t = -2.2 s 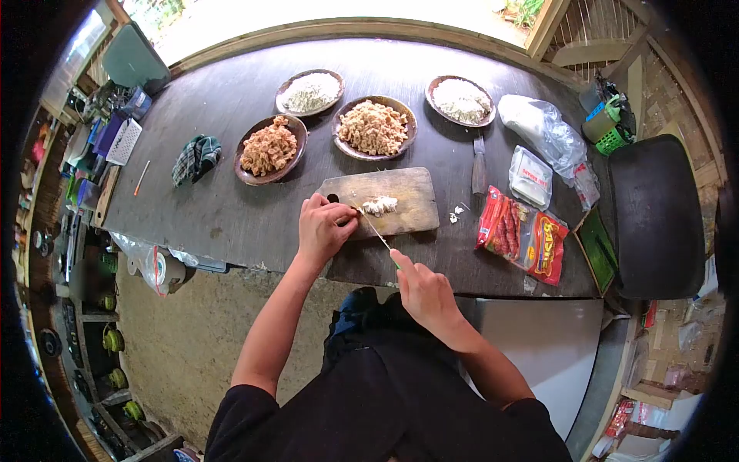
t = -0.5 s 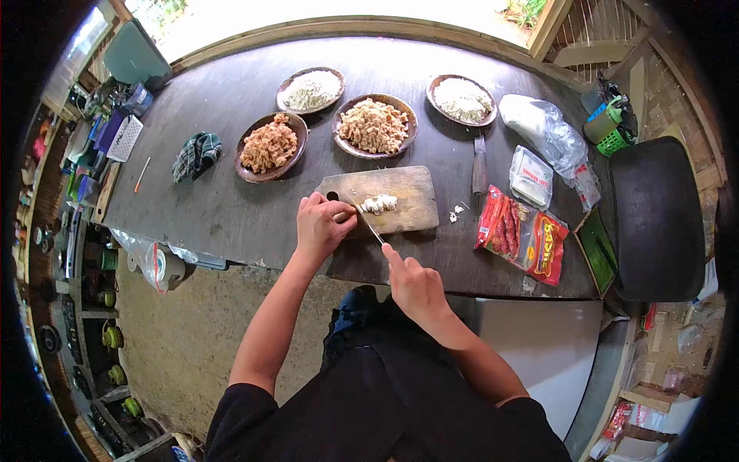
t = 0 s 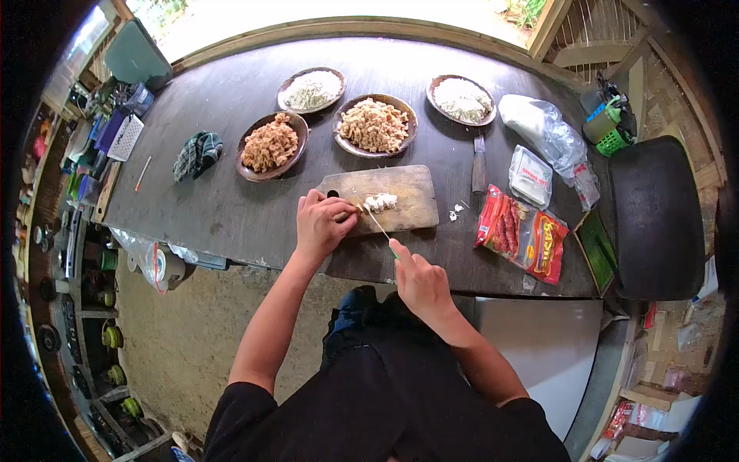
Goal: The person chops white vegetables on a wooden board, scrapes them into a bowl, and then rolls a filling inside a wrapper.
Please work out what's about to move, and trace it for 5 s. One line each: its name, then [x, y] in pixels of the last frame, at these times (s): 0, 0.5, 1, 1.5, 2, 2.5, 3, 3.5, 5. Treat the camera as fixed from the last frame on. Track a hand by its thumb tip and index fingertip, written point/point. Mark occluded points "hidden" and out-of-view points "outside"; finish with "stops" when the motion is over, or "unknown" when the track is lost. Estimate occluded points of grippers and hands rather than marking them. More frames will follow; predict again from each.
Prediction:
green-handled knife: [382, 230] [377, 229] [371, 222] [373, 229] [373, 230] [373, 224] stops

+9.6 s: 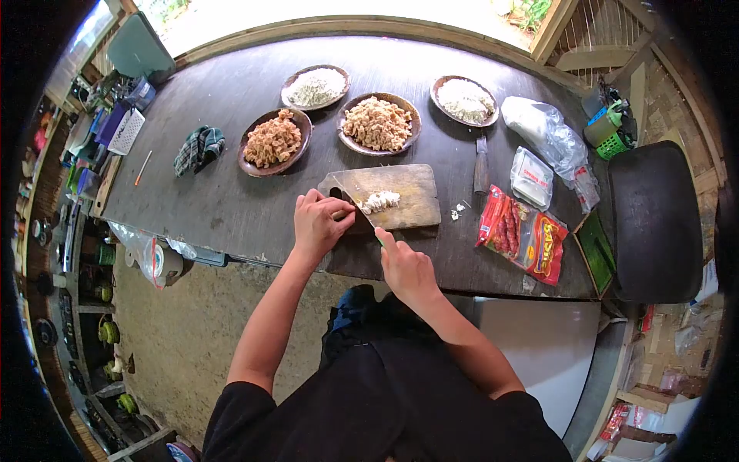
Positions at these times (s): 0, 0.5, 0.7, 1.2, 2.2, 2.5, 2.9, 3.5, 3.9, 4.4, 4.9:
green-handled knife: [366, 216] [369, 222] [365, 216] [366, 221] [373, 221] stops

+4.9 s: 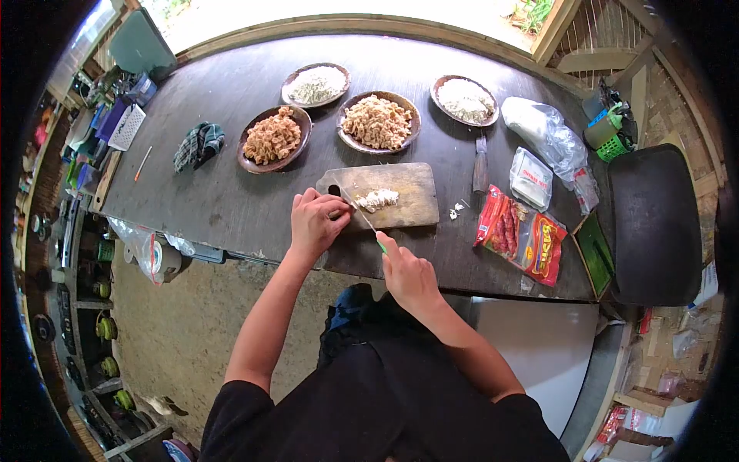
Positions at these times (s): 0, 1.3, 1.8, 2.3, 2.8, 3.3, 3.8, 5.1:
right hand: [384, 258]/[382, 232] [386, 258]/[384, 233] [377, 257]/[375, 231] [369, 266]/[371, 240] [368, 269]/[369, 243] [373, 262]/[374, 236] [366, 255]/[368, 230] [365, 259]/[367, 232]

